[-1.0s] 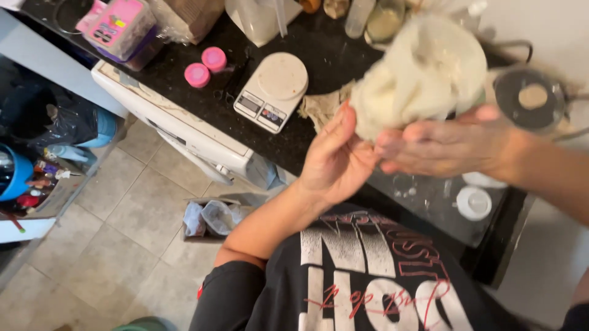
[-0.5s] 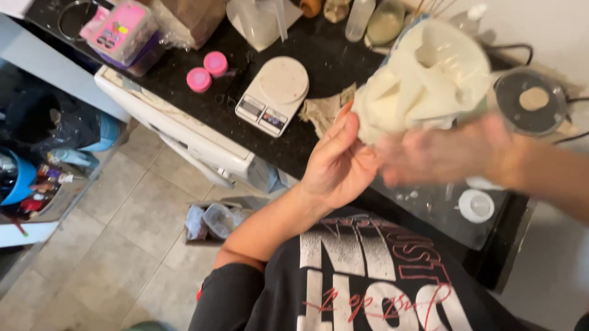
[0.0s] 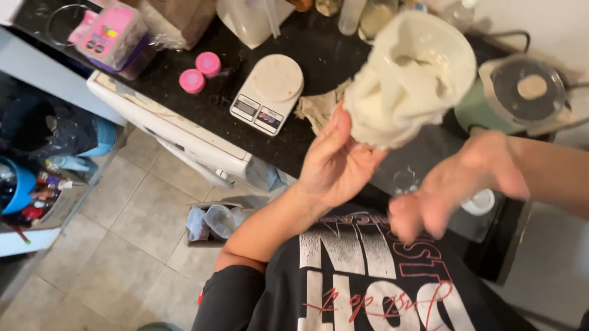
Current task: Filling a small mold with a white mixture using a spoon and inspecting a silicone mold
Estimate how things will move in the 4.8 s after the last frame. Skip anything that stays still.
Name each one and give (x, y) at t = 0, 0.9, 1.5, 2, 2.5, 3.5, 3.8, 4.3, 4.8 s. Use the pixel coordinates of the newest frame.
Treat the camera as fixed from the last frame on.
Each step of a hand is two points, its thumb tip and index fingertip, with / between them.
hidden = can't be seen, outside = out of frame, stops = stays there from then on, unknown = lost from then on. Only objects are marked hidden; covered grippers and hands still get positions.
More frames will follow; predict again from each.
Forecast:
white silicone mold: (408, 81) (406, 67) (397, 89) (382, 73) (388, 76) (316, 143) (310, 136) (318, 114) (334, 98)
spoon with dark blue handle: hidden hidden hidden hidden hidden (380, 117) (377, 115) (380, 128) (428, 122)
left hand: (345, 114)/(363, 86) (347, 110)/(367, 82) (347, 108)/(374, 89) (342, 117)/(364, 93) (340, 116)/(361, 98) (301, 119)/(318, 121) (300, 120)/(312, 125) (308, 96)/(317, 105) (319, 79)/(334, 88)
right hand: (509, 163)/(417, 197) (381, 174)/(372, 134) (376, 176)/(370, 135) (372, 177)/(359, 138) (378, 167)/(357, 148) (409, 126)/(421, 115) (386, 113)/(386, 111) (411, 126)/(404, 126) (478, 123)/(463, 124)

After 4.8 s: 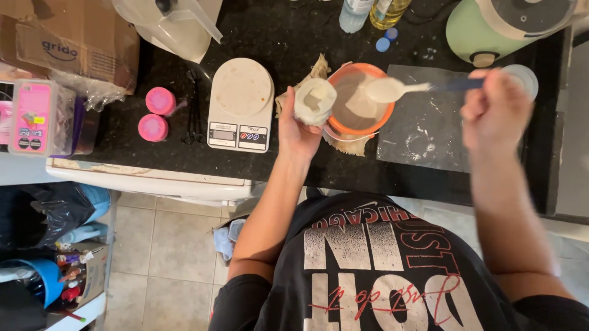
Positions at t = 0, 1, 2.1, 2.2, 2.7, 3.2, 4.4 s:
white silicone mold: (315, 101) (349, 99) (341, 91) (335, 89) (302, 98) (310, 95) (344, 93)
spoon with dark blue handle: (431, 86) (428, 44) (426, 43) (434, 37) (369, 107) (392, 101) (445, 12)
left hand: (290, 88)/(310, 88) (322, 78)/(343, 75) (313, 74)/(332, 75) (307, 74)/(330, 74) (278, 87)/(295, 91) (286, 84)/(303, 89) (319, 77)/(333, 74)
right hand: (494, 70)/(475, 76) outside/(530, 14) (490, 13)/(474, 22) (496, 17)/(480, 23) (383, 106)/(376, 103) (437, 89)/(425, 93) outside

